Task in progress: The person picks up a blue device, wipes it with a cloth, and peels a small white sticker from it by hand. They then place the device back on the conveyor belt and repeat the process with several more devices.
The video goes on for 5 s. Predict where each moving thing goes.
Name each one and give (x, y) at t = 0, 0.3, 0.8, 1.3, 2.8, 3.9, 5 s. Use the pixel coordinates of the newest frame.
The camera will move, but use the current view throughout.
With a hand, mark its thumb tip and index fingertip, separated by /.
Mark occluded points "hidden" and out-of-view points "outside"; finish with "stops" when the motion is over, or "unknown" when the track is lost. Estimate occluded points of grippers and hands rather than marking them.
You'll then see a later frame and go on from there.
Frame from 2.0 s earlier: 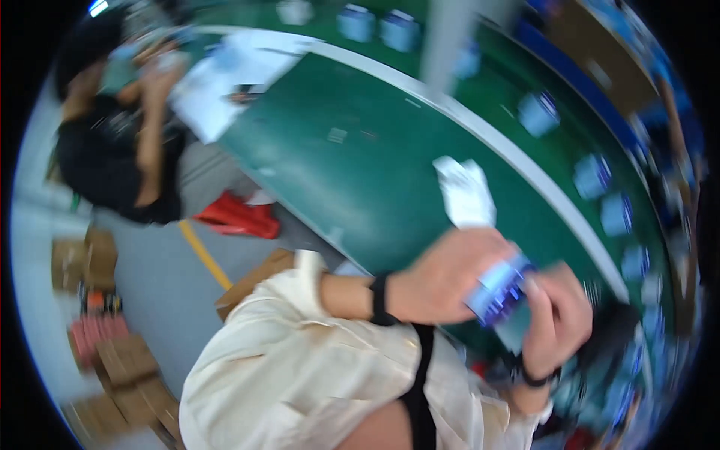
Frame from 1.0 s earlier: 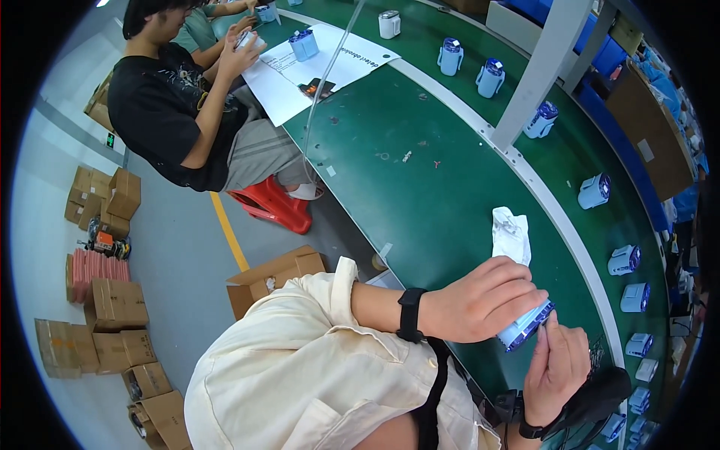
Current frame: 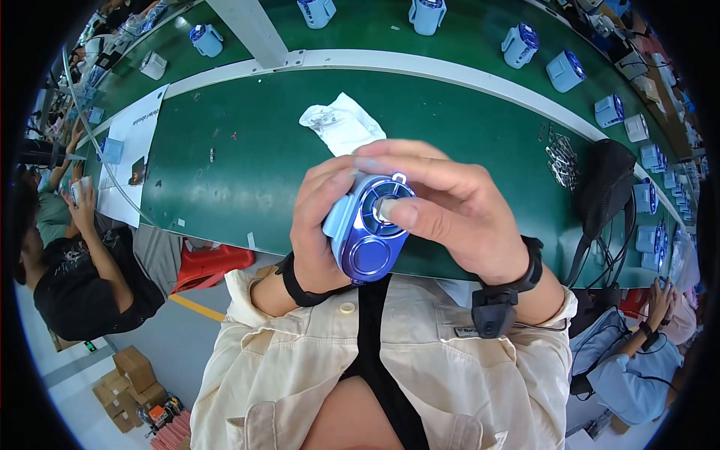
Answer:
light blue device with purple top: (369, 227) (387, 219) (388, 242) (396, 236) (391, 246) (395, 248) (396, 243)
left hand: (398, 224)/(352, 173) (408, 216)/(365, 174) (410, 258)/(385, 184) (403, 238)/(390, 189) (430, 265)/(393, 205) (418, 255)/(387, 213) (427, 263)/(389, 202)
right hand: (396, 216)/(365, 162) (413, 209)/(368, 162) (423, 233)/(409, 188) (424, 247)/(413, 218) (416, 248)/(402, 189) (409, 248)/(356, 209) (403, 253)/(369, 187)

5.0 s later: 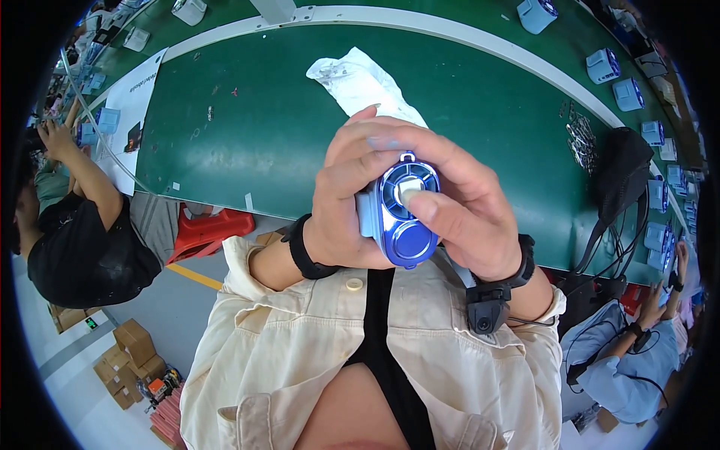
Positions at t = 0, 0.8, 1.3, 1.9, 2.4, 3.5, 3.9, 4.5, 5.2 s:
light blue device with purple top: (402, 211) (409, 219) (392, 215) (425, 148) (598, 61) stops
light blue device with purple top: hidden hidden (552, 19) (552, 19) (570, 31) (363, 167) (372, 190) (389, 218) (380, 215)
left hand: (437, 232)/(401, 154) (441, 239)/(417, 160) (441, 269)/(399, 142) (450, 222)/(405, 102) (409, 166)/(327, 75) (411, 231)/(385, 114) (369, 244)/(404, 149) (370, 207)/(432, 185) (367, 188)/(416, 177)
right hand: (415, 215)/(377, 137) (425, 196)/(394, 142) (498, 172)/(404, 115) (470, 88)/(432, 74) outside (432, 209)/(410, 143) (445, 215)/(430, 165) (432, 202)/(428, 182) (442, 203)/(429, 167)

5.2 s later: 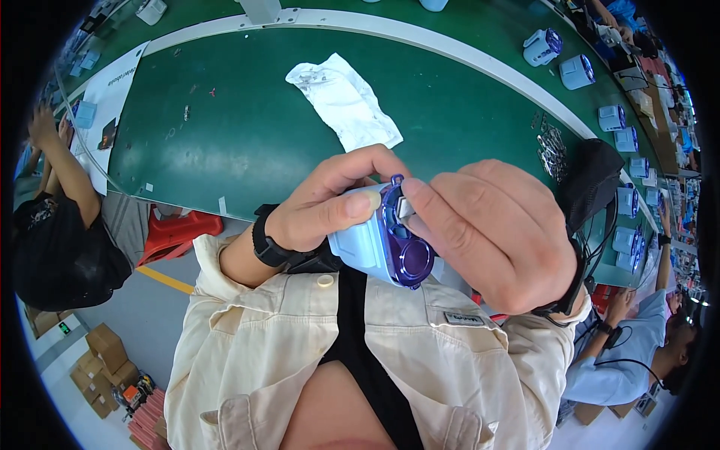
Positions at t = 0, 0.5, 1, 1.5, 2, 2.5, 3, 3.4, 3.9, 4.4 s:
light blue device with purple top: (385, 236) (383, 230) (401, 236) (408, 228) (398, 214) (395, 218) (390, 220) (393, 231) (395, 220) (393, 175)
left hand: (364, 205)/(405, 191) (368, 193)/(405, 185) (371, 230)/(410, 192) (403, 236)/(417, 177) (417, 246)/(422, 150) (410, 243)/(423, 161) (407, 248)/(418, 163) (411, 263)/(431, 173) (411, 257)/(407, 144) (412, 218)/(395, 108)
right hand: (432, 218)/(426, 187) (438, 233)/(422, 194) (412, 240)/(390, 157) (428, 225)/(396, 180) (433, 189)/(400, 151) (402, 203)/(388, 164) (393, 209)/(379, 164) (412, 211)/(382, 184) (410, 208)/(397, 170) (406, 156)/(392, 131)

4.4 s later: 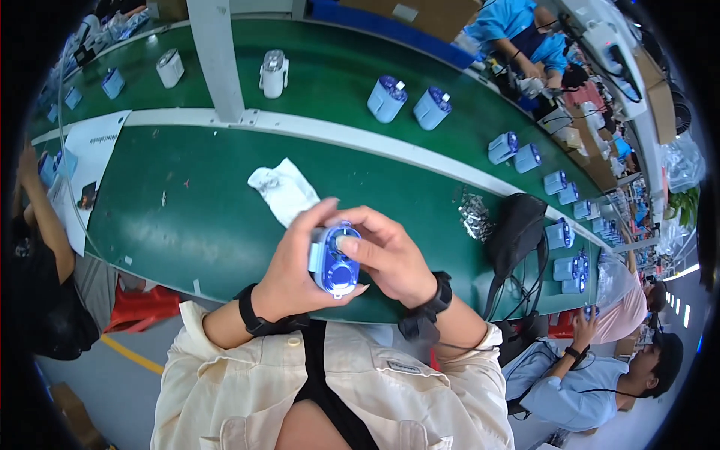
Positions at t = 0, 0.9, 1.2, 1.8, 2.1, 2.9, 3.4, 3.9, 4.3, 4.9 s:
light blue device with purple top: (336, 259) (357, 92) stops
light blue device with purple top: (432, 108) (448, 114) (403, 172) (327, 287) (336, 304) (335, 279) (339, 278) (345, 280) (347, 282) (347, 287)
left hand: (355, 291)/(335, 206) (330, 245)/(287, 179) (341, 258)/(302, 173) (346, 327)/(333, 248) (348, 349)/(347, 273) (307, 255)/(343, 245) (320, 287)/(339, 245) (346, 319)/(332, 252) (348, 305)/(345, 239) (362, 299)/(356, 242)
right hand: (344, 244)/(333, 225) (454, 109)/(481, 97) (419, 183)/(419, 120) (361, 290)/(345, 262) (368, 285)/(359, 272) (367, 281)/(361, 272) (379, 297)/(375, 276) (385, 286)/(375, 272) (384, 269)/(367, 257) (358, 292)/(364, 273)

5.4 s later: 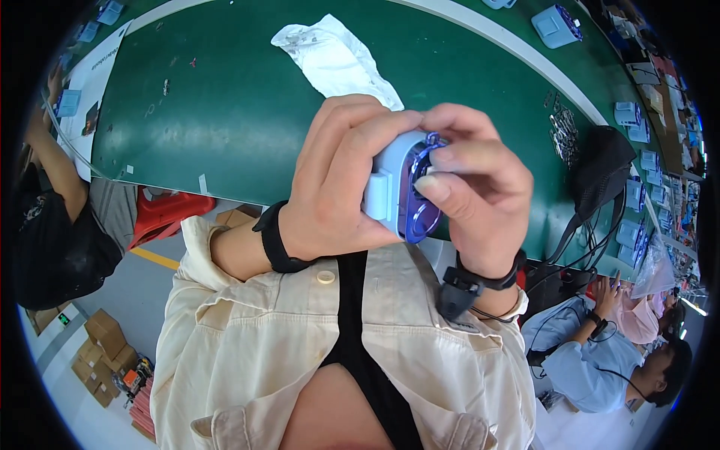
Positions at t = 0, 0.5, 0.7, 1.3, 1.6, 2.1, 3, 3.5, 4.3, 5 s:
light blue device with purple top: (405, 187) (400, 195) (397, 191) (391, 166) (356, 79) outside outside stops
light blue device with purple top: (556, 26) (556, 26) (556, 26) (556, 26) (556, 26) (556, 26) (544, 51) (365, 189) (383, 188) (385, 200)
left hand: (424, 188)/(418, 116) (420, 194)/(410, 126) (420, 205)/(404, 126) (416, 202)/(390, 101) (400, 143)/(303, 39) (365, 118)/(293, 43) (372, 164)/(324, 37) (378, 257)/(389, 130) (400, 216)/(381, 139) (386, 200)/(385, 147)
right hand: (412, 197)/(428, 156) (428, 198)/(377, 132) (432, 178)/(378, 121) (411, 164)/(388, 84) (336, 132)/(349, 24) outside (521, 70)/outside (426, 205)/(416, 133) (418, 173)/(429, 160) (400, 182)/(409, 124)

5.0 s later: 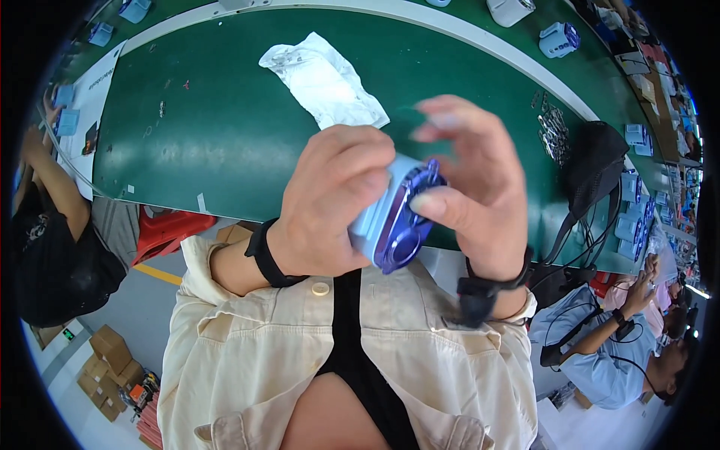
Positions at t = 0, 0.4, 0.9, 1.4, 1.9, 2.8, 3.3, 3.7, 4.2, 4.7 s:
light blue device with purple top: (396, 214) (378, 212) (379, 228) (372, 196) (382, 149) outside outside outside stops
left hand: (395, 212)/(394, 161) (403, 219)/(375, 170) (389, 224)/(376, 181) (402, 212)/(353, 153) (407, 185)/(359, 115) outside outside unknown
right hand: (411, 196)/(415, 137) (422, 191)/(358, 145) (417, 225)/(351, 168) (404, 184)/(349, 126) (409, 102)/(362, 89) (398, 37)/(398, 41) (401, 44)/(402, 49) (391, 49)/(392, 49) (394, 47)/(395, 48) (401, 51)/(401, 49)

